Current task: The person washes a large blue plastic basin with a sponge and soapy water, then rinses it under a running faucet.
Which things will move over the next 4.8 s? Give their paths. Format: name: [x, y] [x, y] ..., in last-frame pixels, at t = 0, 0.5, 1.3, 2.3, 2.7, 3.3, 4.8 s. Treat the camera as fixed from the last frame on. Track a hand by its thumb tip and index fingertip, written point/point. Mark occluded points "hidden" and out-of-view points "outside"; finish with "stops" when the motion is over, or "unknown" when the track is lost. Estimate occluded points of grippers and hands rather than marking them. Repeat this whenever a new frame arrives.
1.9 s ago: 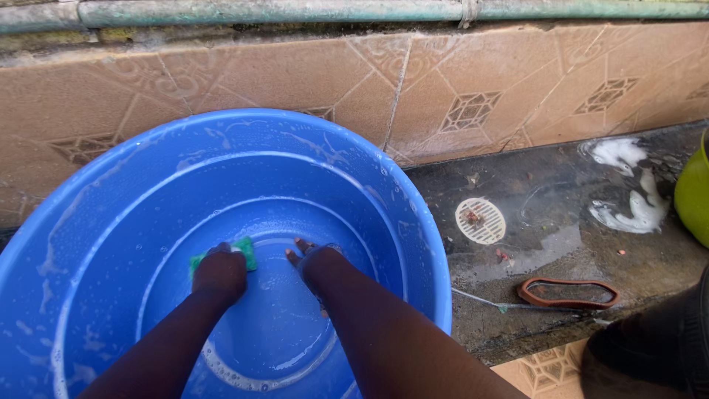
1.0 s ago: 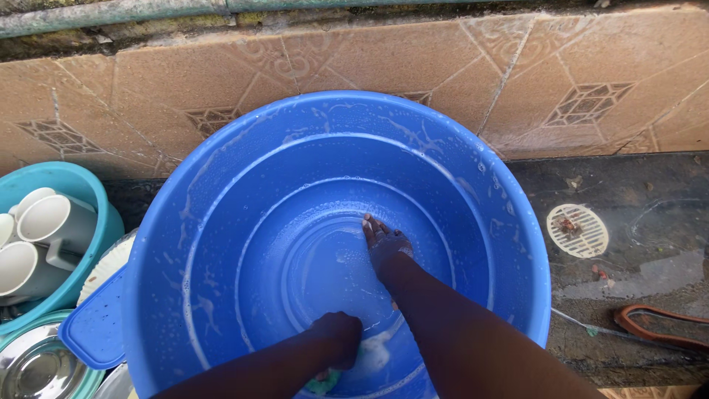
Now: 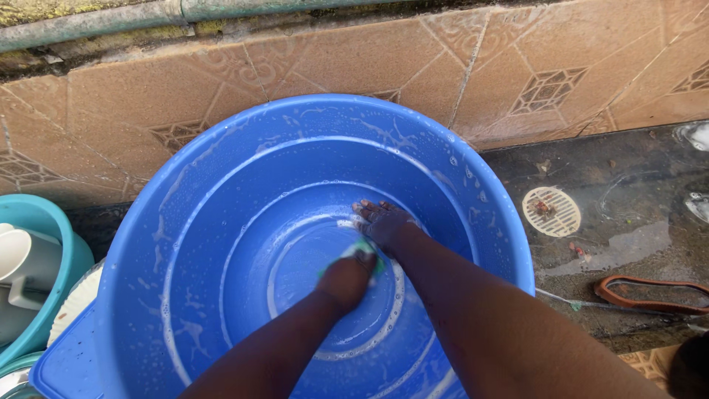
large blue plastic basin: [319, 266] [319, 261] [300, 253] [298, 249] [305, 254] [314, 255] [299, 254]
green sponge: [360, 260] [362, 221] [314, 216] [349, 217] [256, 248] [384, 357] [326, 257]
left hand: [368, 261]/[369, 266] [355, 224]/[356, 223] [321, 221]/[322, 217] [356, 233]/[356, 230] [270, 266]/[267, 269] [387, 334]/[383, 326] [315, 236]/[325, 246]
right hand: [374, 232]/[354, 217] [392, 233]/[366, 204] [378, 239]/[357, 210] [360, 229]/[365, 205] [356, 229]/[365, 208] [352, 233]/[359, 209] [364, 213]/[362, 206]

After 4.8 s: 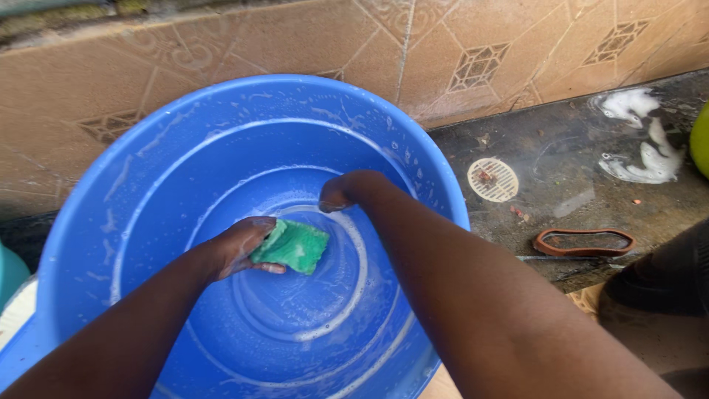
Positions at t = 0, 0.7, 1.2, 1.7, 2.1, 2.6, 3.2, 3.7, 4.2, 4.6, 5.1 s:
large blue plastic basin: [266, 246] [272, 248] [266, 244] [268, 241] [259, 253] [253, 250] [272, 252] [279, 287] [281, 282] [328, 368] [257, 262]
green sponge: [291, 246] [276, 235] [356, 297] [196, 284] [353, 220] [350, 324] [353, 101] [253, 292] [388, 351] [393, 199] [392, 304]
left hand: [278, 226]/[290, 236] [270, 252]/[274, 239] [354, 306]/[361, 295] [241, 301]/[246, 296] [349, 235]/[348, 220] [362, 311]/[343, 315] [338, 93]/[349, 82] [283, 311]/[277, 276] [384, 398]/[395, 340] [424, 171]/[399, 136] [398, 309]/[398, 272]
right hand: [328, 202]/[327, 196] [361, 217]/[353, 213] [333, 203]/[337, 201] [324, 173]/[337, 181] [309, 161]/[322, 154] [406, 175]/[395, 152] [397, 123]/[384, 82] [392, 158]/[364, 92] [418, 126]/[397, 92] [516, 257]/[434, 171] [398, 253]/[405, 173]

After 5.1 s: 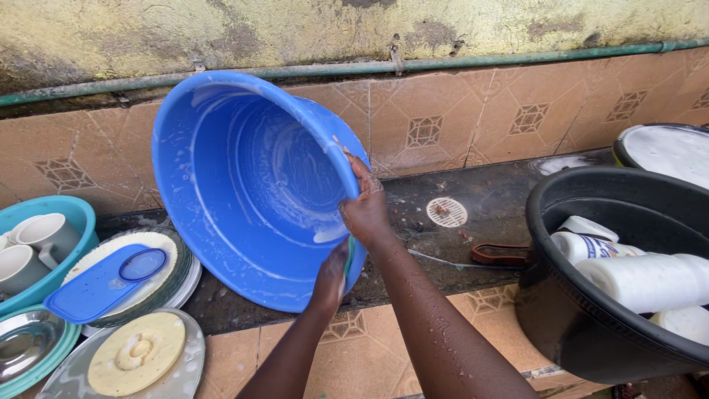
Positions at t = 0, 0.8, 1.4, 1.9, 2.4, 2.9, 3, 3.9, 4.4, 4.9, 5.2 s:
large blue plastic basin: [264, 188] [257, 183] [239, 188] [227, 193] [218, 193] [246, 180] [249, 178] [260, 183] [256, 172] [257, 170] [252, 174]
green sponge: [349, 257] [318, 265] [337, 239] [339, 184] [248, 258] [337, 249] [327, 257] [276, 264] [350, 181] [217, 196] [304, 250]
left hand: [351, 256]/[355, 239] [322, 300]/[324, 256] [336, 251]/[332, 229] [331, 181]/[328, 172] [265, 262]/[264, 250] [350, 285]/[333, 241] [336, 298]/[325, 253] [289, 275]/[288, 254] [345, 178]/[353, 172] [225, 209]/[222, 190] [317, 258]/[315, 239]
right hand: [344, 206]/[345, 157] [338, 168]/[346, 146] [357, 204]/[367, 178] [360, 211]/[353, 196] [356, 204]/[349, 183] [350, 161]/[360, 158] [351, 157]/[362, 156] [356, 185]/[348, 147] [334, 158]/[339, 137] [338, 146]/[346, 135] [334, 145]/[343, 143]

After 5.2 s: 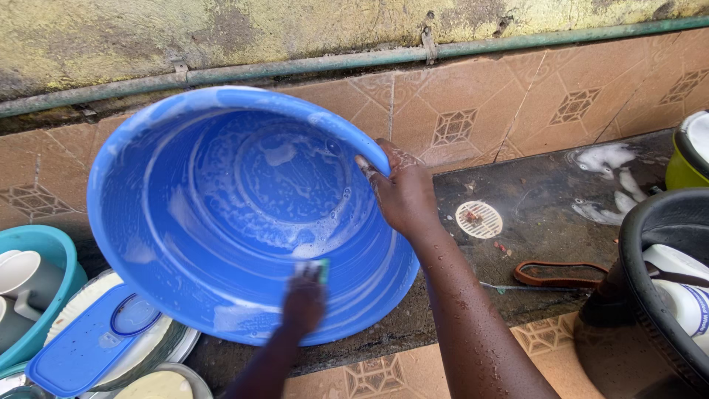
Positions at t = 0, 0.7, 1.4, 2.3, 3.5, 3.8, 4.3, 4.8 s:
large blue plastic basin: [255, 213] [260, 241] [271, 228] [252, 225] [275, 254] [264, 254] [245, 252] [244, 247]
green sponge: [315, 273] [381, 254] [244, 287] [317, 224] [293, 293] [370, 232] [315, 249] [344, 263]
left hand: [330, 282]/[326, 258] [403, 272]/[362, 221] [260, 303]/[262, 275] [327, 224]/[323, 215] [285, 301]/[285, 300] [360, 244]/[356, 239] [313, 272]/[323, 250] [345, 265]/[351, 255]
right hand: [360, 165]/[370, 161] [369, 168]/[357, 150] [385, 185]/[374, 138] [365, 155]/[381, 145] [380, 174]/[377, 134] [377, 180]/[370, 131] [360, 183]/[352, 137] [363, 184]/[347, 135]

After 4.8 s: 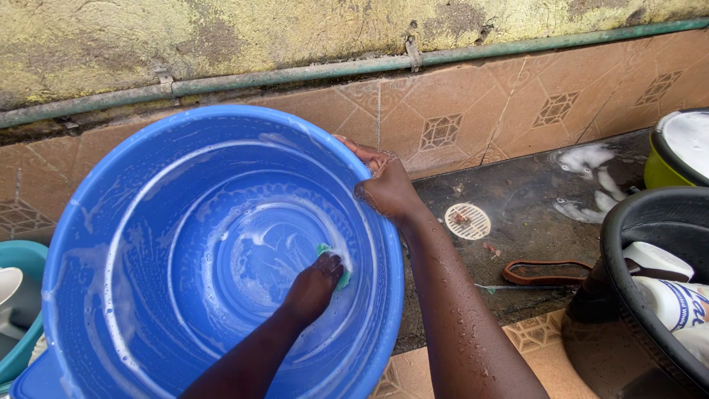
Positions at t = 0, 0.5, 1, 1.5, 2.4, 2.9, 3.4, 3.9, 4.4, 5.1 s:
large blue plastic basin: [230, 260] [232, 262] [230, 263] [247, 257] [231, 261] [271, 251] [280, 259] [311, 247] stops
green sponge: [335, 266] [238, 281] [249, 171] [337, 312] [327, 317] [295, 236] [280, 199] [264, 162] [292, 239] [195, 294]
left hand: [336, 269]/[341, 258] [240, 287]/[239, 288] [277, 167]/[269, 162] [334, 326]/[332, 302] [329, 306]/[316, 292] [291, 205]/[293, 193] [277, 192]/[280, 183] [272, 152]/[263, 146] [293, 238]/[287, 230] [224, 253]/[218, 238]
right hand: [351, 189]/[332, 139] [348, 190]/[330, 136] [350, 190]/[330, 134] [349, 169]/[333, 124] [349, 184]/[329, 127] [401, 198]/[399, 154] [412, 217]/[404, 172] [406, 192]/[429, 166] [348, 203]/[350, 185] [266, 253]/[260, 231]

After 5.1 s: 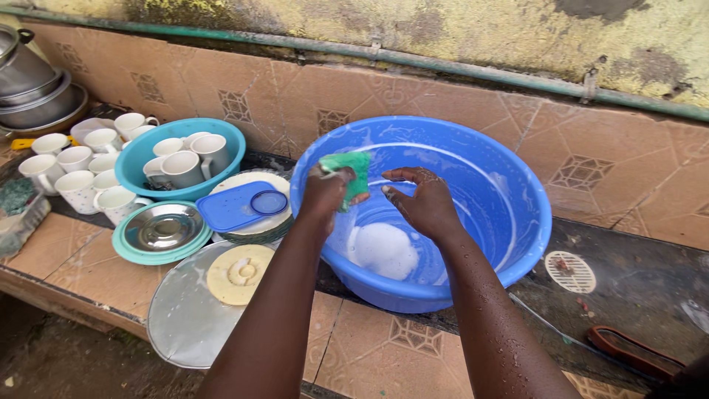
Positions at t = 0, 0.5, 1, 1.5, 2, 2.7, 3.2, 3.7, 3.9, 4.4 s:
green sponge: [347, 177] [173, 198] outside outside outside hidden hidden hidden hidden hidden
left hand: [355, 182]/[354, 173] [174, 189]/[199, 175] [27, 216]/[24, 214] [54, 179]/[46, 155] [252, 160]/[263, 126] [433, 153]/[438, 152] [421, 195]/[415, 180] [469, 98]/[476, 82] outside outside
right hand: [384, 191]/[386, 176] [252, 183]/[252, 168] [63, 219]/[65, 210] [37, 183]/[61, 185] [223, 138]/[227, 142] [442, 128]/[446, 148] [428, 209]/[450, 179] [485, 140]/[501, 130] [538, 78]/[539, 81] [622, 1]/[621, 28]

